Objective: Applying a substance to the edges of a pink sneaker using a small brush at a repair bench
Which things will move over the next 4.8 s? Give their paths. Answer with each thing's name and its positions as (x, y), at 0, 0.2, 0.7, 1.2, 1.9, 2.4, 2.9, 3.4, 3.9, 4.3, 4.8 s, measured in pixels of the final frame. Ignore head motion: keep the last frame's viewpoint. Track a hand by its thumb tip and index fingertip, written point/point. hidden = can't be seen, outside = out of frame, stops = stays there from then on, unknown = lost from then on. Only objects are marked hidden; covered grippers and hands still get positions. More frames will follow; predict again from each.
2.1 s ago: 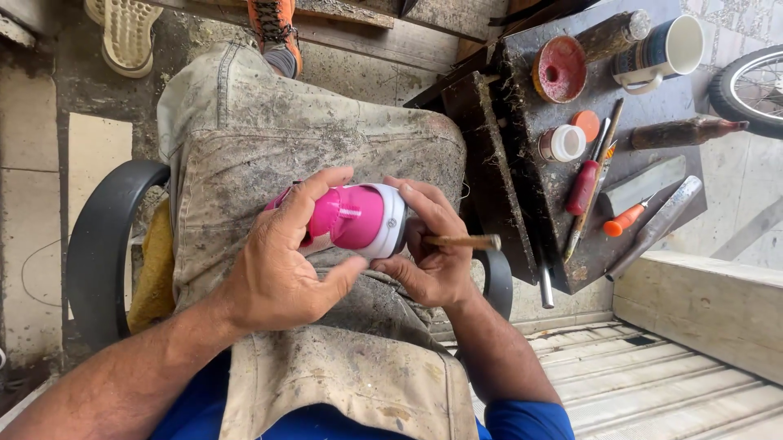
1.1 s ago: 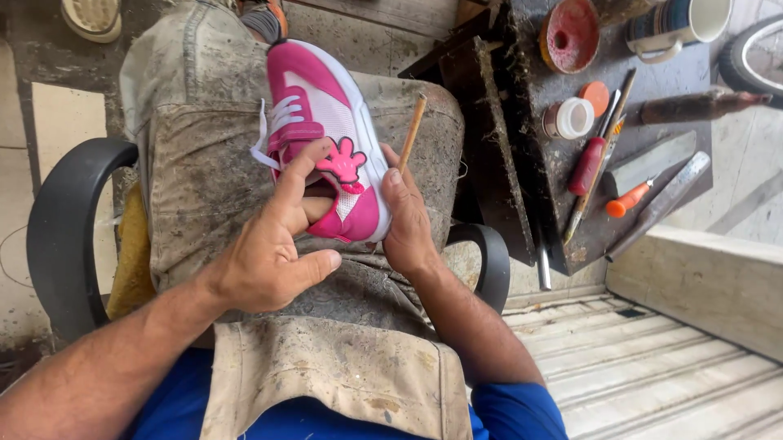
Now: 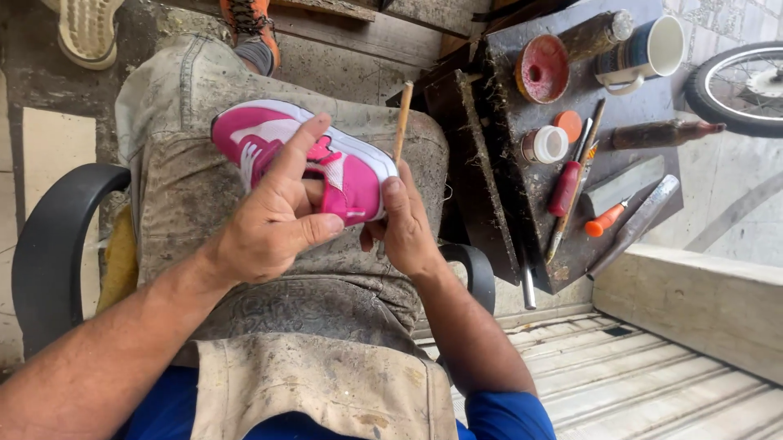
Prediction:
pink and white sneaker: (306, 159) (316, 155) (331, 161) (323, 152) (329, 161) (283, 247) (280, 245) (289, 223) (299, 211) (299, 208) (332, 179)
small wooden-handled brush: (401, 128) (393, 114) (409, 135) (400, 134) (409, 159) (382, 336) (353, 327) (342, 284) (402, 216) (421, 205) (403, 179)
left hand: (337, 224)/(321, 120) (332, 192)/(295, 92) (317, 161)/(305, 99) (319, 138)/(308, 68) (315, 161)/(330, 89) (302, 306)/(309, 228) (303, 303)/(297, 217) (312, 263)/(303, 175) (300, 231)/(289, 142) (322, 255)/(322, 156) (262, 297)/(277, 261)
right hand: (388, 180)/(368, 178) (403, 169)/(362, 153) (371, 181)/(375, 126) (354, 193)/(371, 111) (338, 202)/(376, 125) (326, 304)/(347, 274) (326, 311)/(341, 260) (334, 276)/(350, 222) (366, 244)/(354, 183) (372, 249)/(360, 180) (366, 244)/(352, 196)

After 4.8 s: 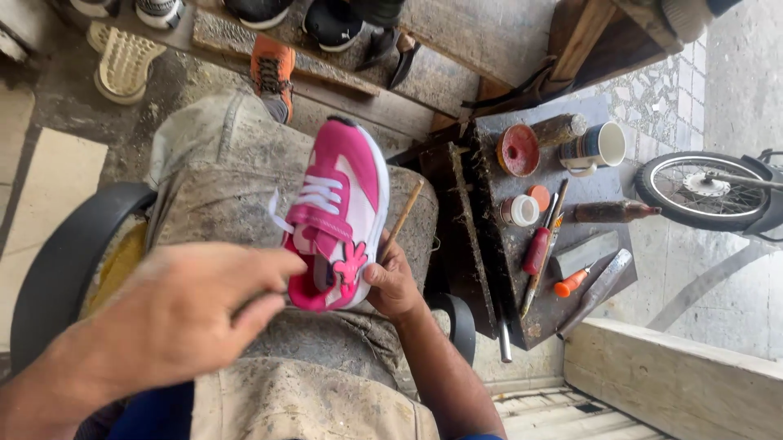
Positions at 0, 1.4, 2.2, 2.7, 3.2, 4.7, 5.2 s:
pink and white sneaker: (340, 214) outside (87, 183) (24, 283) (23, 314) hidden hidden
small wooden-handled brush: (401, 220) (412, 207) (406, 158) (390, 150) (373, 143) (396, 176) (407, 158)
left hand: (279, 303)/(298, 270) outside (90, 186)/(53, 193) (34, 286)/outside (51, 309)/(13, 341) unknown
right hand: (365, 273)/(354, 232) (371, 193)/(361, 184) (395, 183)/(394, 178) unknown

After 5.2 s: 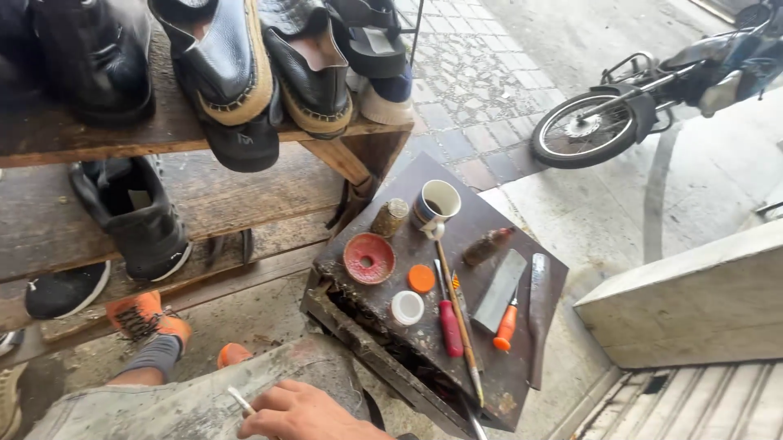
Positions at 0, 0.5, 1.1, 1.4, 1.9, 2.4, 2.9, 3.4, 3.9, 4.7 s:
pink and white sneaker: hidden outside outside outside outside outside outside outside (257, 430) (288, 381)
small wooden-handled brush: (242, 402) (314, 419) outside outside outside outside outside outside outside (478, 303)
right hand: outside/(240, 436) (272, 422)/(255, 406) outside/(270, 429) outside outside outside outside outside outside/(380, 421) (448, 304)/(446, 302)

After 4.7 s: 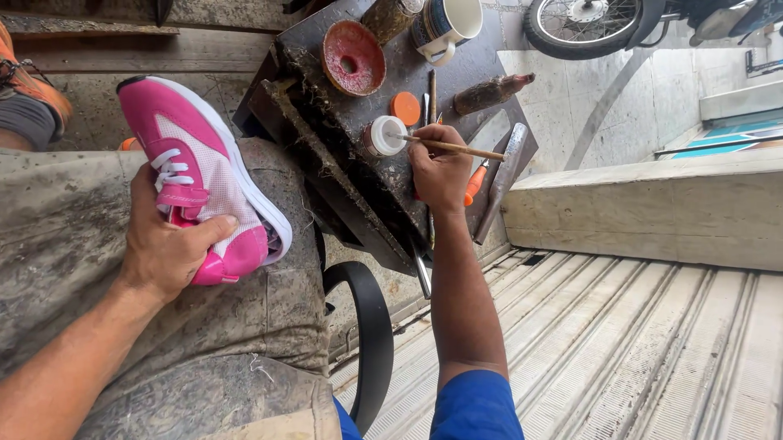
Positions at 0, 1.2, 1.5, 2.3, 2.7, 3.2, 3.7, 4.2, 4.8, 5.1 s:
pink and white sneaker: (206, 181) (215, 184) (217, 185) (224, 179) stops
small wooden-handled brush: (450, 147) (367, 251) (337, 270) (301, 291) (299, 284) (297, 284) (307, 305) (297, 313) (338, 264) (338, 259)
right hand: (415, 141)/(415, 138) (309, 243)/(323, 240) (281, 246)/(290, 249) (264, 253)/(266, 256) (261, 241)/(259, 246) (262, 240)/(261, 250) (282, 261)/(272, 278) (257, 253)/(261, 260) (283, 240)/(288, 251) (279, 237)/(286, 252)

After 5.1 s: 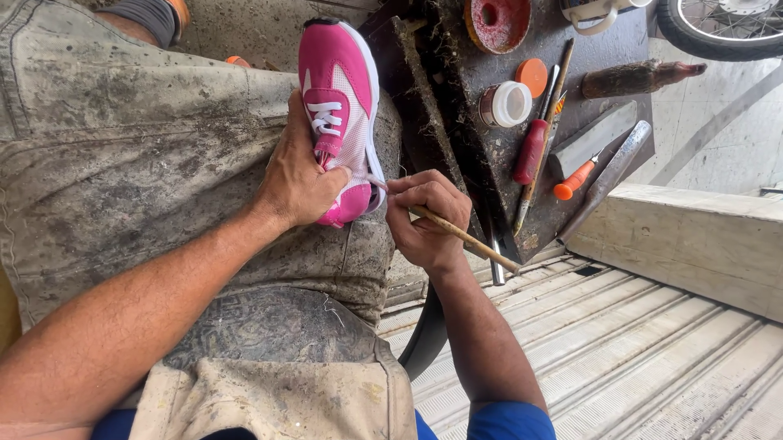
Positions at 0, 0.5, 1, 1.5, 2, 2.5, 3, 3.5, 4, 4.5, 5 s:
pink and white sneaker: (340, 120) (341, 116) (343, 116) (342, 115) (336, 119) (337, 122) (336, 122) (365, 131) (389, 113) (406, 108) (412, 111)
small wooden-handled brush: (443, 224) (411, 262) (383, 264) (381, 266) (449, 229) (438, 219) (617, 194) (589, 120) (576, 145) (465, 197) (441, 181)
left hand: (340, 170)/(300, 89) (343, 168)/(299, 88) (345, 166)/(297, 86) (346, 167)/(299, 86) (340, 167)/(296, 88) (344, 170)/(295, 92) (353, 185)/(301, 99) (355, 194)/(332, 116) (351, 152)/(355, 120) (366, 141)/(370, 113) (370, 149)/(382, 122)
right hand: (389, 187)/(394, 205) (376, 199)/(373, 217) (361, 198)/(362, 198) (361, 206)/(361, 205) (394, 196)/(400, 207) (388, 196)/(398, 211) (567, 159)/(573, 162) (545, 109)/(558, 104) (564, 128)/(565, 136) (417, 197)/(429, 193) (390, 189)/(384, 187)

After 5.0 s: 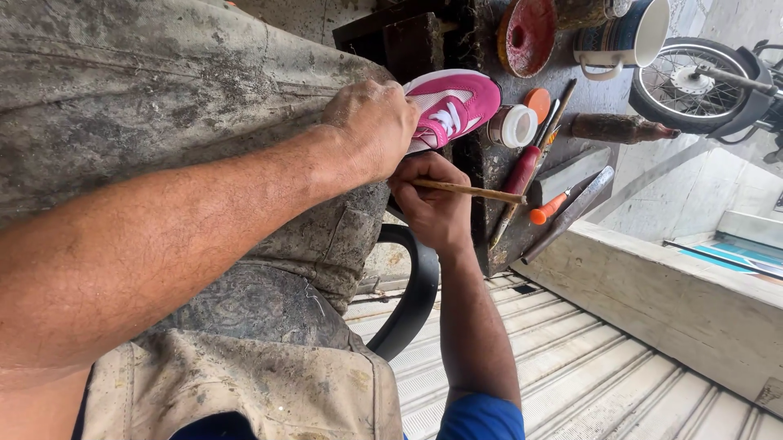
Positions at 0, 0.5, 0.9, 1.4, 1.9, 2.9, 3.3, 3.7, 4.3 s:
pink and white sneaker: (434, 114) (429, 110) (414, 120) (423, 126) (426, 121) (386, 94) (379, 100) (378, 93) (377, 102)
small wooden-handled brush: (455, 188) (450, 194) (440, 190) (416, 242) (405, 254) (404, 253) (358, 249) (496, 265) (442, 218)
left hand: (386, 141)/(401, 117) (379, 137)/(385, 101) (371, 132)/(364, 120) (358, 158)/(370, 119) (360, 156)/(372, 123) (366, 177)/(346, 113) (351, 177)/(332, 115) (334, 162)/(327, 99) (328, 160)/(330, 107)
right hand: (403, 186)/(399, 183) (403, 180)/(397, 177) (397, 187)/(392, 185) (394, 199)/(386, 205) (391, 202)/(382, 211) (397, 226)/(397, 184) (384, 224)/(374, 188) (461, 239)/(431, 232) (388, 192)/(393, 203)

